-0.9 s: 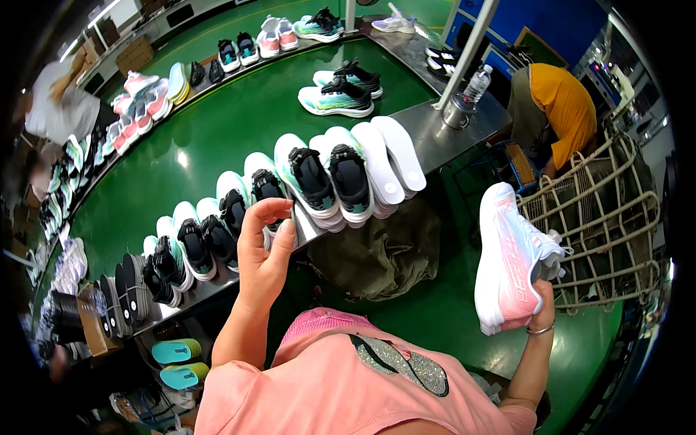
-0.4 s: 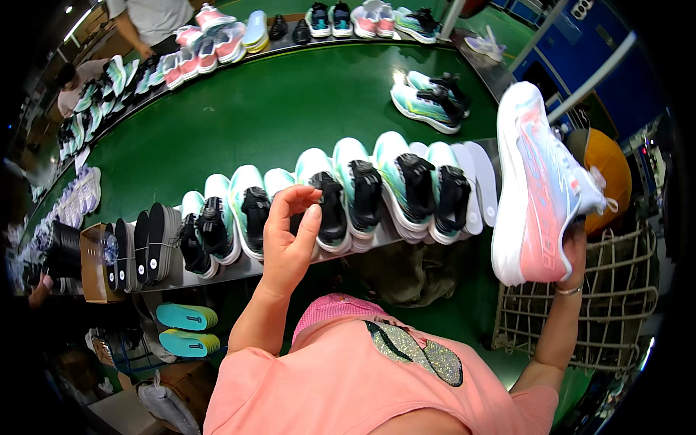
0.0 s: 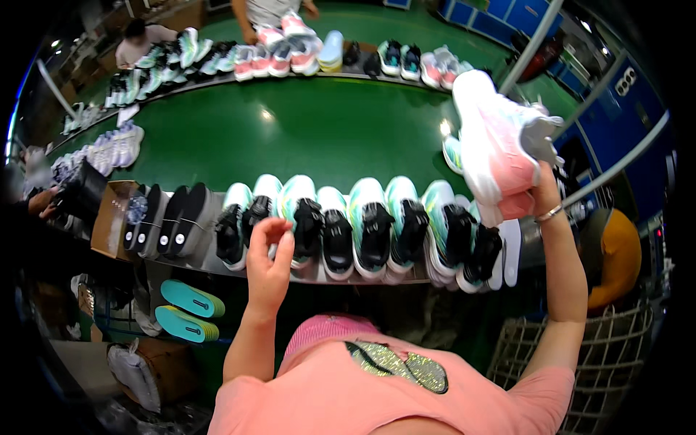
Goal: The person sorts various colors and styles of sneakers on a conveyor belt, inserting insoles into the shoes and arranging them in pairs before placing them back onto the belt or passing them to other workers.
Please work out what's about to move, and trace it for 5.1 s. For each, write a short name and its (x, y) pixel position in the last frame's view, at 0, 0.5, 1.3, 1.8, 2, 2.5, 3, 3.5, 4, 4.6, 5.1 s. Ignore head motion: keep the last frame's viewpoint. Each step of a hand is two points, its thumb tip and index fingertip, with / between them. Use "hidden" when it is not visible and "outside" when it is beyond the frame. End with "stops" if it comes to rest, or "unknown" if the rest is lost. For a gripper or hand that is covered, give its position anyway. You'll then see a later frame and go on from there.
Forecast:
pair of pink and white sneakers: (500, 147) (400, 104) (361, 97) (341, 94) stops
pair of mint and black sneakers: (452, 154) (452, 154) (452, 154) (452, 154) (452, 154) (466, 161) (438, 147) (438, 146) (430, 152) (422, 107) (406, 114)
left hand: (288, 237)/(283, 222) (255, 234)/(232, 213) (248, 253)/(248, 237) (240, 249)/(238, 230) (240, 246)/(239, 227) (242, 242)/(234, 229) (236, 243)/(233, 225) (238, 243)/(236, 225) (242, 241)/(239, 222) (227, 246)/(219, 233) (267, 254)/(252, 255)
right hand: (522, 154)/(508, 145) (399, 101)/(404, 108) (361, 97)/(366, 101) (473, 134)/(474, 134) (488, 157)/(488, 155) (488, 178)/(488, 171) (439, 140)/(446, 146) (442, 137)/(447, 143) (428, 158)/(434, 158) (435, 107)/(432, 112) (431, 110)/(422, 112)

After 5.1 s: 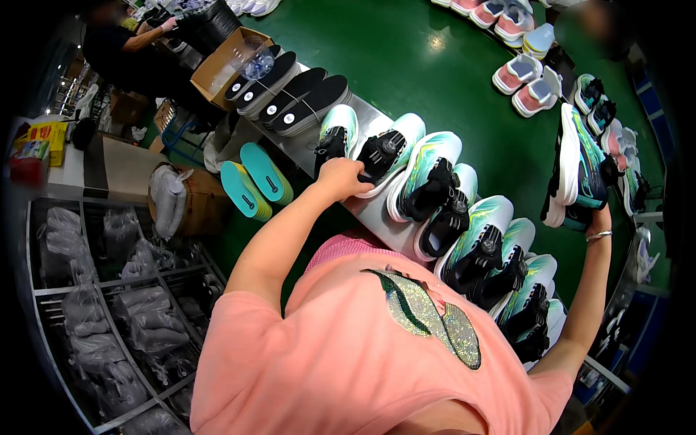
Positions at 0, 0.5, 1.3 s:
pair of mint and black sneakers: (576, 169) (573, 164) (386, 141)
pair of mint and black sneakers: (364, 147) (321, 77) (296, 82)
left hand: (372, 190)/(357, 178) (311, 121)/(293, 112) (297, 114)/(288, 105)
right hand: (596, 186)/(587, 177) (578, 192)/(573, 175) (371, 161)/(385, 161)

